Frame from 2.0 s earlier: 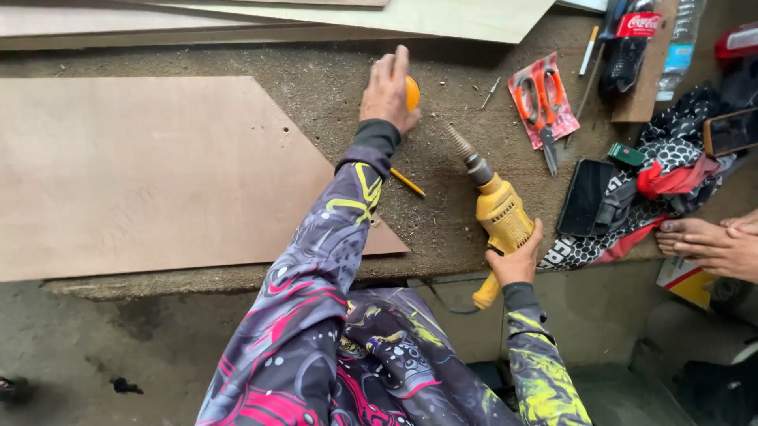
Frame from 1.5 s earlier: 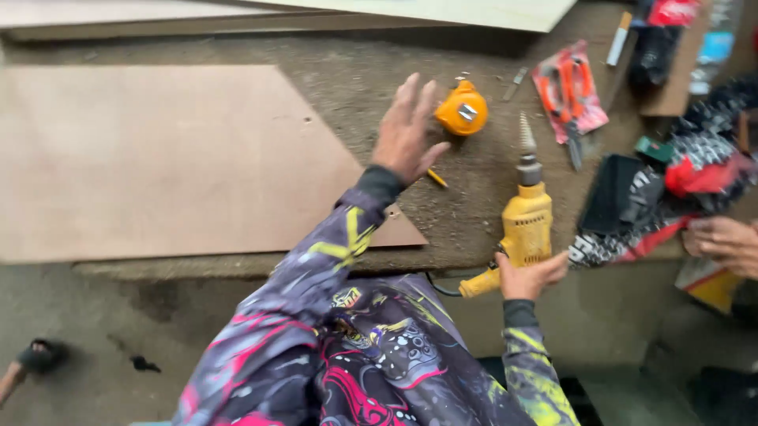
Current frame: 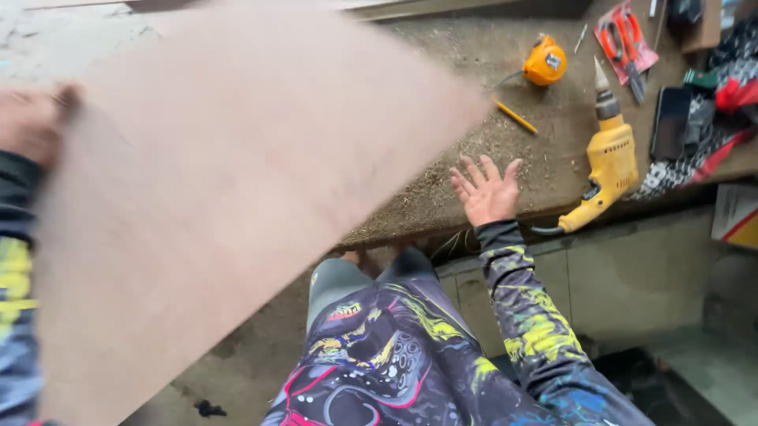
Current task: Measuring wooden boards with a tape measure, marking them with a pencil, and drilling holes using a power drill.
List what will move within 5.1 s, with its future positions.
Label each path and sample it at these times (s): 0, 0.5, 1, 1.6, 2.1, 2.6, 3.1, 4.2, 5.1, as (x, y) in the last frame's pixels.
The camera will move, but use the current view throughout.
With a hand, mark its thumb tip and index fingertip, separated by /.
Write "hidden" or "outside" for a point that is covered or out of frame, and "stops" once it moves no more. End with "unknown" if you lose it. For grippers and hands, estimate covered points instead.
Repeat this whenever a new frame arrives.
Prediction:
angled plywood board: (201, 189) (279, 146) (349, 86) (436, 87) (436, 87) (436, 87) (436, 87) (436, 87) (325, 155)
orange tape measure: (545, 63) (545, 63) (545, 63) (549, 108) (416, 143) (416, 112) (416, 114) (412, 117) (293, 133)
yellow pencil: (514, 116) (514, 116) (520, 101) (564, 127) (524, 154) (549, 141) (545, 127) (532, 129) (513, 167)
left hand: (84, 97)/(71, 114) (253, 117)/(214, 72) (434, 148)/(434, 108) (541, 123)/(543, 68) (449, 148)/(436, 152) (452, 105)/(420, 102) (444, 109)/(416, 104) (441, 109)/(414, 105) (304, 102)/(295, 120)
right hand: (507, 163)/(469, 157) (474, 172)/(484, 174) (521, 112)/(528, 111) (545, 138)/(529, 136) (495, 165)/(491, 168) (517, 150)/(516, 155) (506, 121)/(509, 118) (497, 120)/(499, 123) (492, 167)/(508, 154)

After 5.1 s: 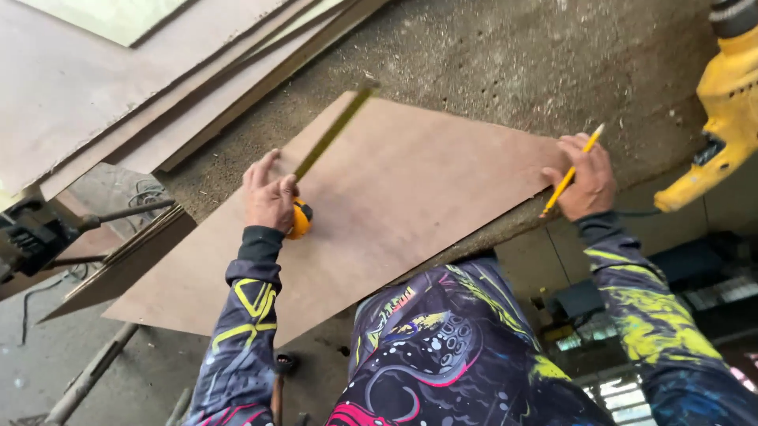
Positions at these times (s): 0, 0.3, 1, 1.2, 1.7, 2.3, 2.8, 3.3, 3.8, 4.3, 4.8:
orange tape measure: (295, 219) (277, 174) (295, 127) (292, 126) (301, 127) (300, 128) (299, 127) (296, 127) (295, 127) (278, 185) (397, 273)
yellow pencil: (571, 172) (545, 179) (454, 112) (469, 115) (465, 111) (465, 112) (518, 117) (475, 115) (473, 119) (505, 112) (489, 85)
left hand: (292, 179)/(294, 193) (323, 142)/(323, 141) (338, 91)/(323, 96) (346, 90)/(306, 94) (355, 89)/(315, 90) (354, 89)/(315, 89) (354, 89)/(312, 90) (352, 92)/(309, 91) (353, 93)/(308, 89) (344, 162)/(314, 174) (388, 212)/(395, 243)
right hand: (542, 168)/(562, 144) (535, 145)/(535, 117) (437, 119)/(454, 119) (447, 126)/(463, 122) (449, 122)/(463, 122) (446, 121)/(459, 121) (495, 84)/(472, 90) (427, 107)/(433, 111) (427, 109)/(433, 114) (463, 91)/(468, 90) (445, 85)/(440, 74)

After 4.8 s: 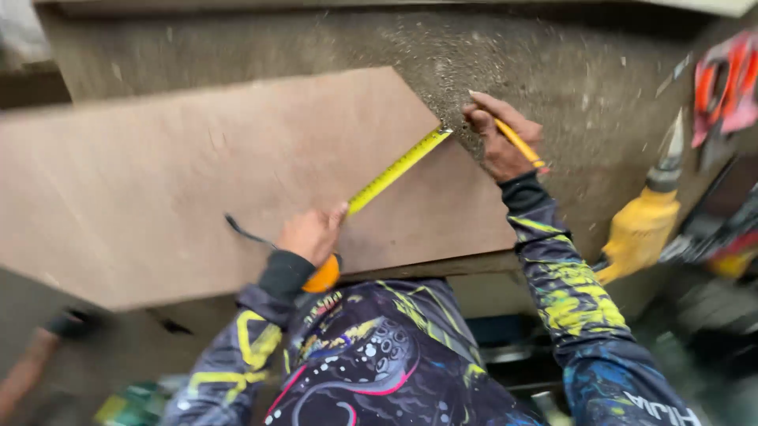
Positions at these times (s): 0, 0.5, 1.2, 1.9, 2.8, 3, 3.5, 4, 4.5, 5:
orange tape measure: (320, 272) (339, 258) (340, 257) (338, 257) (336, 258) (335, 257) (337, 258) (395, 287) (446, 313) (431, 314)
yellow pencil: (512, 136) (487, 116) (495, 119) (508, 88) (487, 74) (488, 75) (491, 81) (510, 137) (523, 155) (571, 164)
left hand: (342, 204)/(329, 238) (342, 190)/(333, 220) (348, 192)/(340, 231) (354, 193)/(350, 238) (354, 192)/(350, 238) (354, 193)/(351, 239) (355, 192)/(352, 239) (381, 243)/(390, 269) (453, 256)/(445, 274) (436, 257)/(437, 276)
right hand: (474, 112)/(473, 99) (441, 125)/(439, 115) (448, 123)/(450, 121) (459, 98)/(447, 103) (436, 114)/(444, 110) (435, 116)/(444, 111) (436, 117)/(446, 109) (501, 155)/(483, 145) (515, 181)/(517, 181) (539, 172)/(524, 192)

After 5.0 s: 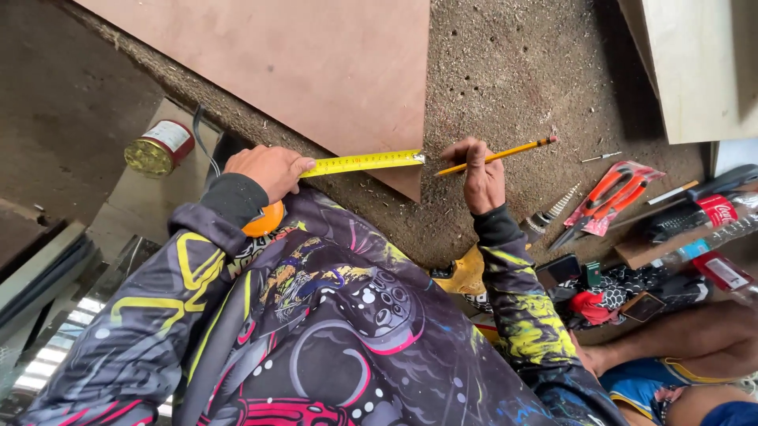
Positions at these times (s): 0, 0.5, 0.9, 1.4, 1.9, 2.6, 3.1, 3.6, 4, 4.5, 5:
yellow power drill: (471, 270) (471, 270) (471, 270) (471, 270) (471, 270) (471, 270) (483, 262) (500, 267) (505, 336) (444, 308) (443, 313)
orange tape measure: (263, 217) (260, 212) (258, 212) (259, 211) (273, 149) outside (403, 9) (498, 1) stops
yellow pencil: (497, 155) (474, 154) (471, 155) (470, 155) (446, 69) (433, 40) hidden hidden hidden hidden hidden
left hand: (313, 157)/(298, 182) (310, 153)/(296, 178) (311, 153)/(296, 177) (312, 156)/(295, 180) (330, 82)/(312, 95) outside/(414, 5) (402, 34)/outside (439, 14)/outside (412, 163)/(434, 82) (410, 158)/(406, 64) (405, 155)/(402, 68)
right hand: (469, 140)/(439, 156) (421, 153)/(426, 147) (420, 152)/(424, 150) (418, 153)/(421, 150) (417, 104)/(437, 111) (478, 232)/(503, 233) (447, 278)/(454, 267) (472, 301)/(480, 272) (467, 381)/(496, 351) (436, 394)/(493, 329) (434, 391)/(487, 329)

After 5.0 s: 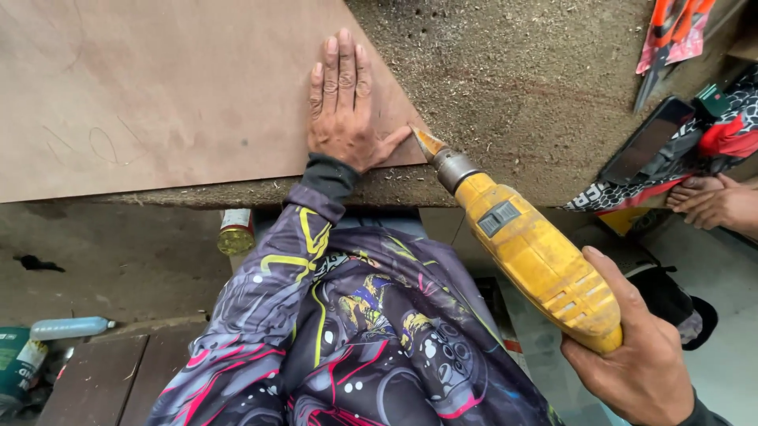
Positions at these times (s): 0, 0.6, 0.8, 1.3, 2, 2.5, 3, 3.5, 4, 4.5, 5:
angled plywood board: (178, 95) (178, 95) (178, 95) (178, 95) (178, 95) (178, 95) (178, 95) (62, 50) outside outside outside
yellow power drill: (539, 258) (512, 260) (502, 249) (499, 248) (493, 259) (496, 249) (501, 228) (647, 242) (612, 218) outside outside
left hand: (416, 122)/(359, 49) (395, 130)/(356, 47) (381, 127)/(356, 48) (388, 126)/(358, 47) (386, 118)/(357, 48) (376, 113)/(354, 50) (379, 116)/(355, 41) outside (273, 49)/(292, 2) outside outside
right hand: (571, 336)/(595, 254) (578, 346)/(556, 241) (587, 346)/(542, 236) (580, 353)/(538, 231) (566, 344)/(515, 248) (566, 309)/(524, 240) (603, 329)/(532, 208) (675, 367)/(728, 298) (645, 408)/(751, 212) (579, 173)/outside (529, 143)/outside

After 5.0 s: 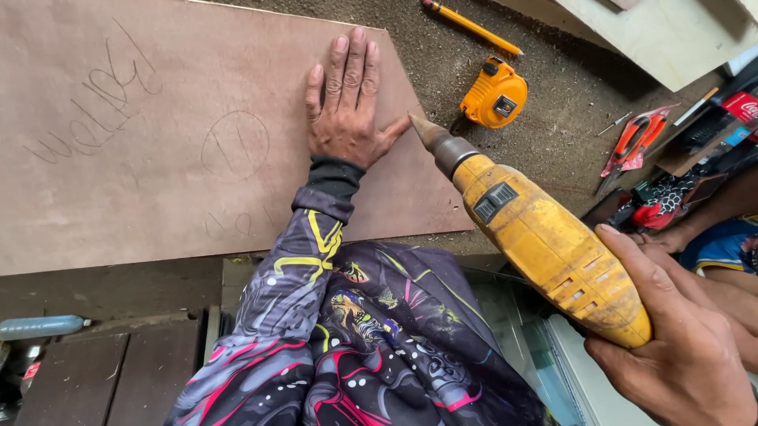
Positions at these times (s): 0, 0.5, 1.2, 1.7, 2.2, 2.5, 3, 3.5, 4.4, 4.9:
angled plywood board: (201, 136) (201, 136) (201, 136) (201, 136) (201, 136) (201, 136) (201, 136) (201, 136) (122, 153) outside
yellow power drill: (547, 246) (542, 238) (505, 234) (506, 228) (503, 205) (495, 197) (510, 210) (607, 238) (565, 244) (565, 244)
left hand: (416, 107)/(371, 46) (418, 106)/(370, 45) (385, 128)/(369, 48) (381, 124)/(368, 49) (380, 122)/(371, 50) (382, 128)/(373, 52) (381, 127)/(374, 49) (316, 148)/(332, 95) (131, 202)/(135, 206) outside
right hand: (597, 338)/(610, 229) (600, 335)/(606, 221) (565, 328)/(569, 222) (568, 350)/(562, 228) (566, 324)/(556, 211) (577, 344)/(552, 199) (591, 310)/(548, 188) (585, 276)/(591, 239) (446, 154)/(448, 143) (440, 177)/(428, 189)

